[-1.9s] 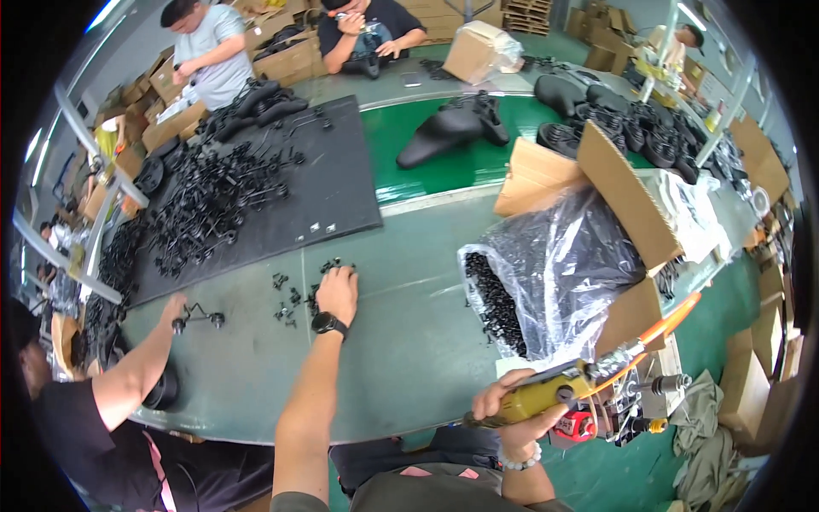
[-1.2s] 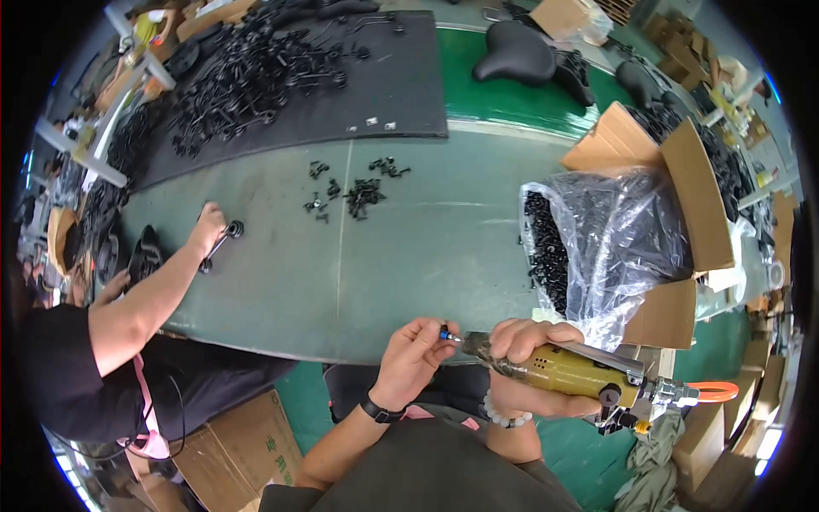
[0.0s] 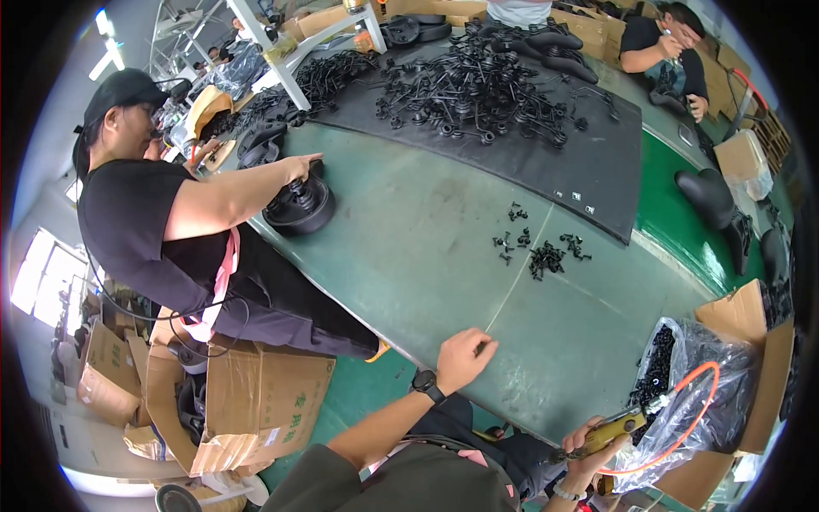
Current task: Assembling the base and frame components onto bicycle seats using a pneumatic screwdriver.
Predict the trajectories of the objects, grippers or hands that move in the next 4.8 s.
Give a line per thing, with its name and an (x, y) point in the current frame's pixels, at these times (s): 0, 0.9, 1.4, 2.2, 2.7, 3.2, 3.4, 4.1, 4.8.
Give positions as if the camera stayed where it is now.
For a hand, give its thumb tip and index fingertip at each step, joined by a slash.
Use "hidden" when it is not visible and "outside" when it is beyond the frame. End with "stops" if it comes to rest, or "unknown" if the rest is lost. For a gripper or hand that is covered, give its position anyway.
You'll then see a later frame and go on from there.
yellow pneumatic screwdriver: (607, 434) (599, 428) (598, 431) (600, 433) (643, 463) (650, 461) (644, 413) (594, 351) (635, 436)
black bicycle seat: (301, 205) (301, 205) (301, 205) (431, 319) (528, 383) (547, 376) (543, 369) (522, 364) (527, 373)
small black screw: hidden hidden hidden hidden hidden (567, 400) (570, 346) hidden hidden
left hand: (491, 340)/(485, 340) (493, 342)/(486, 342) (497, 348)/(488, 348) (386, 304)/(382, 274) (514, 339)/(537, 319) (540, 373)/(554, 342) (538, 372)/(553, 344) (541, 372)/(555, 338) (524, 281)/(527, 271)
right hand: (632, 437)/(595, 422) (619, 428)/(584, 423) (623, 429)/(588, 423) (621, 434)/(585, 427) (664, 484)/(611, 460) outside/(648, 426) (639, 471)/(634, 376) (580, 367)/(565, 327) (653, 491)/(642, 398)

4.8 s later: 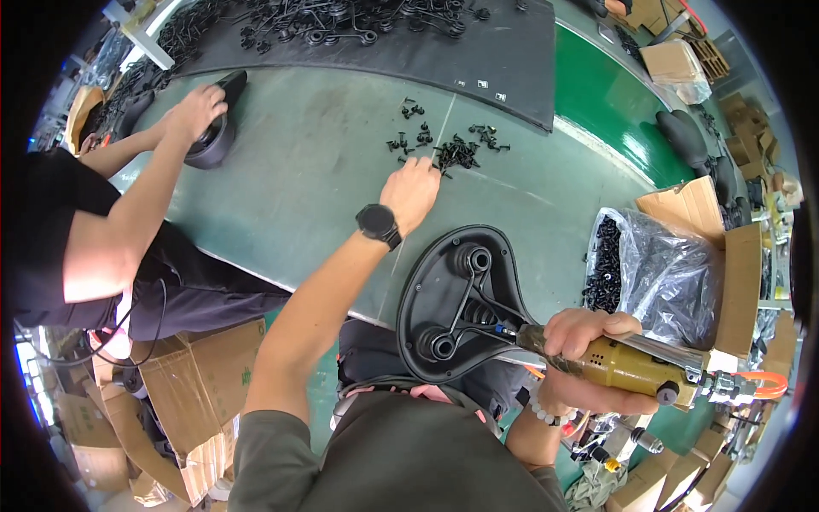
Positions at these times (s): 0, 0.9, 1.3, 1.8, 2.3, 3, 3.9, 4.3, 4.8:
yellow pneumatic screwdriver: (619, 364) (589, 425) (591, 421) (539, 384) (504, 388) (555, 333) (537, 345) (571, 361) (604, 352)
black bicycle seat: (463, 305) (463, 305) (472, 304) (469, 300) (455, 303) (477, 274) (479, 273) (485, 271) (494, 273)
small black screw: hidden (449, 344) (464, 362) hidden hidden hidden hidden hidden hidden
left hand: (435, 185)/(437, 173) (443, 338)/(460, 339) (453, 360)/(447, 325) (456, 357)/(447, 331) (453, 371)/(449, 322) (479, 332)/(483, 292) (476, 335)/(477, 284) (475, 336)/(478, 293) (468, 345)/(464, 284)
right hand: (652, 424)/(620, 318) (606, 489)/(607, 384) (608, 482)/(593, 372) (507, 404)/(492, 338) (510, 433)/(477, 346) (603, 396)/(542, 282) (563, 416)/(520, 296) (595, 437)/(571, 302) (621, 427)/(588, 298)

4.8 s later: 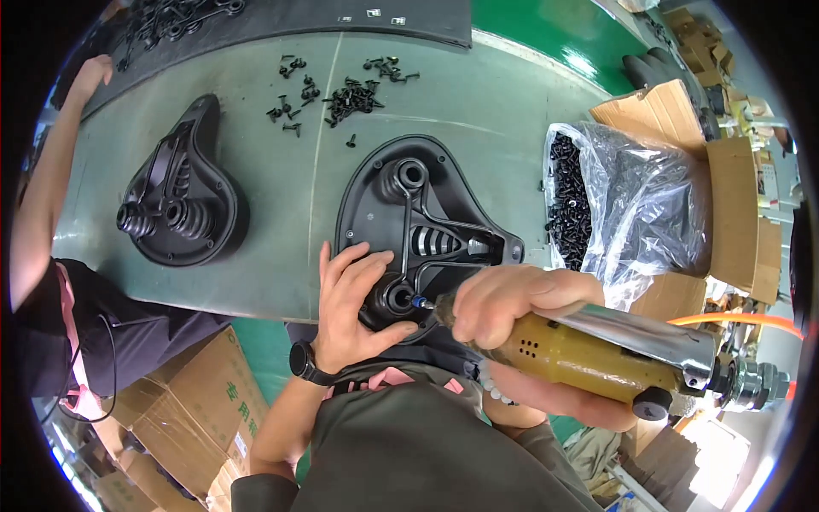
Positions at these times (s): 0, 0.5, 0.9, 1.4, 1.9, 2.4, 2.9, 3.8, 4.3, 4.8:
yellow pneumatic screwdriver: (582, 358) (633, 344) (543, 333) (505, 326) (484, 353) (489, 355) (635, 393) (601, 354) (615, 370) (588, 362)
black bicycle seat: (420, 237) (425, 236) (416, 234) (400, 243) (402, 240) (395, 242) (418, 256) (588, 49) stops
small black screw: hidden hidden hidden hidden hidden hidden hidden hidden (461, 309) (432, 327)
left hand: (414, 327)/(386, 260) (420, 345)/(394, 274) (421, 342)/(395, 278) (411, 338)/(388, 266) (416, 320)/(405, 271) (410, 326)/(386, 247) (418, 311)/(399, 272) (402, 89)/(397, 76) (452, 304)/(459, 292) (425, 326)/(444, 320)
right hand: (614, 445)/(549, 285) (676, 413)/(635, 293) (577, 437)/(490, 292) (565, 398)/(445, 267) (543, 431)/(449, 283) (542, 425)/(446, 299) (652, 439)/(639, 352) (624, 374)/(585, 325) (628, 407)/(610, 326) (620, 392)/(584, 322)

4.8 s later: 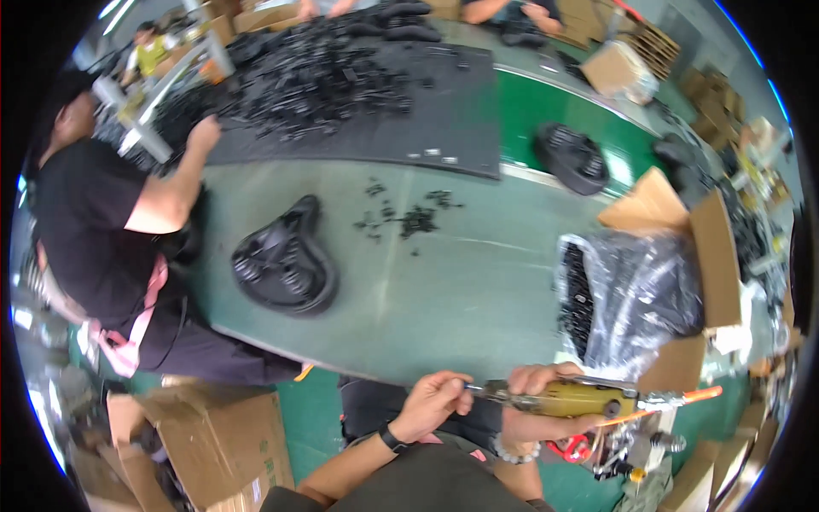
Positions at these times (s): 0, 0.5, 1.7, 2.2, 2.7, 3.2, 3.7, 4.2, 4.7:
yellow pneumatic screwdriver: (573, 399) (572, 381) (555, 404) (458, 390) (448, 393) (435, 404) (534, 422) (572, 424) (564, 415)
black bicycle seat: (285, 262) (289, 266) (431, 325) (431, 322) (437, 322) (440, 319) (457, 338) stops
small black screw: (461, 384) hidden (434, 386) hidden hidden hidden hidden hidden hidden
small black screw: hidden hidden hidden hidden hidden hidden hidden (426, 308) (440, 383)
left hand: (455, 382)/(470, 380) (267, 285)/(242, 287) (433, 383)/(413, 350) (433, 377)/(418, 357) (423, 388)/(405, 340) (425, 390)/(416, 352) (412, 310)/(405, 291) (417, 315)/(420, 312) (438, 387)/(449, 379)
right hand: (606, 425)/(567, 368) (612, 390)/(567, 353) (599, 448)/(547, 362) (459, 452)/(430, 358) (469, 435)/(430, 354) (442, 448)/(419, 369) (583, 472)/(523, 389) (596, 476)/(580, 385) (598, 460)/(566, 373)

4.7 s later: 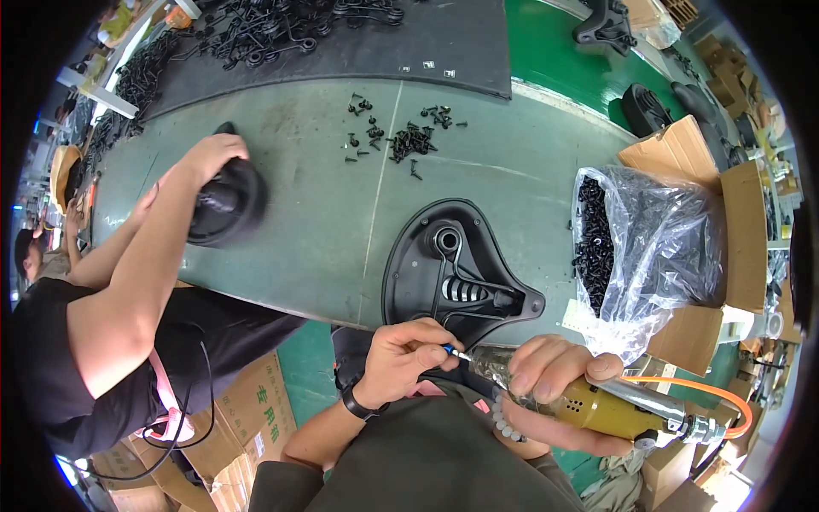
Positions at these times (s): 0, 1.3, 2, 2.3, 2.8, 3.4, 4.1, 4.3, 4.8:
yellow pneumatic screwdriver: (596, 408) (509, 295) (504, 274) (574, 292) (635, 370) (625, 362) (601, 360) (589, 348) (590, 347)
black bicycle seat: (456, 274) (442, 305) (432, 310) (444, 310) (579, 85) (630, 52) stops
black bicycle seat: (224, 195) (224, 195) (224, 195) (224, 195) (224, 195) (224, 195) (224, 195) (224, 195) (250, 208)
small black screw: hidden hidden hidden hidden hidden hidden (468, 334) (448, 343) (450, 370)
left hand: (438, 351)/(452, 340) (445, 295)/(450, 250) (445, 291)/(449, 245) (453, 286)/(460, 248) (533, 106)/(518, 92) (472, 131)/(468, 128) (467, 331)/(483, 328) (446, 341)/(457, 324) (238, 227)/(204, 222)
right hand: (624, 459)/(608, 361) (488, 327)/(486, 243) (527, 331)/(470, 237) (605, 344)/(535, 231) (663, 397)/(626, 340) (653, 387)/(613, 334) (638, 385)/(588, 321) (632, 363)/(582, 311) (630, 359)/(583, 317)

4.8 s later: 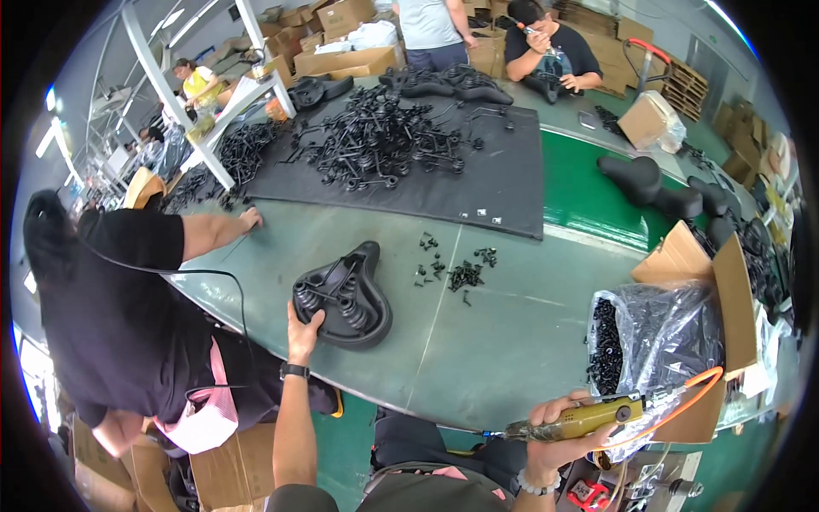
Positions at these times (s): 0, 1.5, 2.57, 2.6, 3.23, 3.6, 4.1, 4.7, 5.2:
yellow pneumatic screwdriver: (586, 417) (605, 417) (555, 338) (550, 332) (523, 335) (593, 377) (586, 413) (596, 440) (596, 428)
black bicycle seat: (343, 300) (499, 386) (487, 373) (486, 373) (478, 381) (492, 377) (492, 377) (499, 390) (501, 379)
small black screw: (477, 433) (500, 426) (481, 322) (479, 320) hidden hidden hidden hidden hidden
small black screw: hidden hidden hidden hidden hidden (466, 289) (483, 391) (499, 415) (495, 413)
left hand: (323, 312)/(292, 299) (484, 377)/(485, 343) (490, 373)/(479, 346) (491, 373)/(480, 346) (489, 369)/(481, 345) (462, 305)/(465, 300) (472, 385)/(488, 385) (491, 438)/(483, 404) (489, 426)/(481, 393)
right hand: (620, 424)/(580, 395) (648, 430)/(605, 385) (579, 387)/(540, 307) (572, 381)/(532, 306) (517, 351)/(502, 322) (631, 417)/(580, 343) (618, 461)/(593, 373) (629, 485)/(598, 404) (626, 471)/(597, 389)

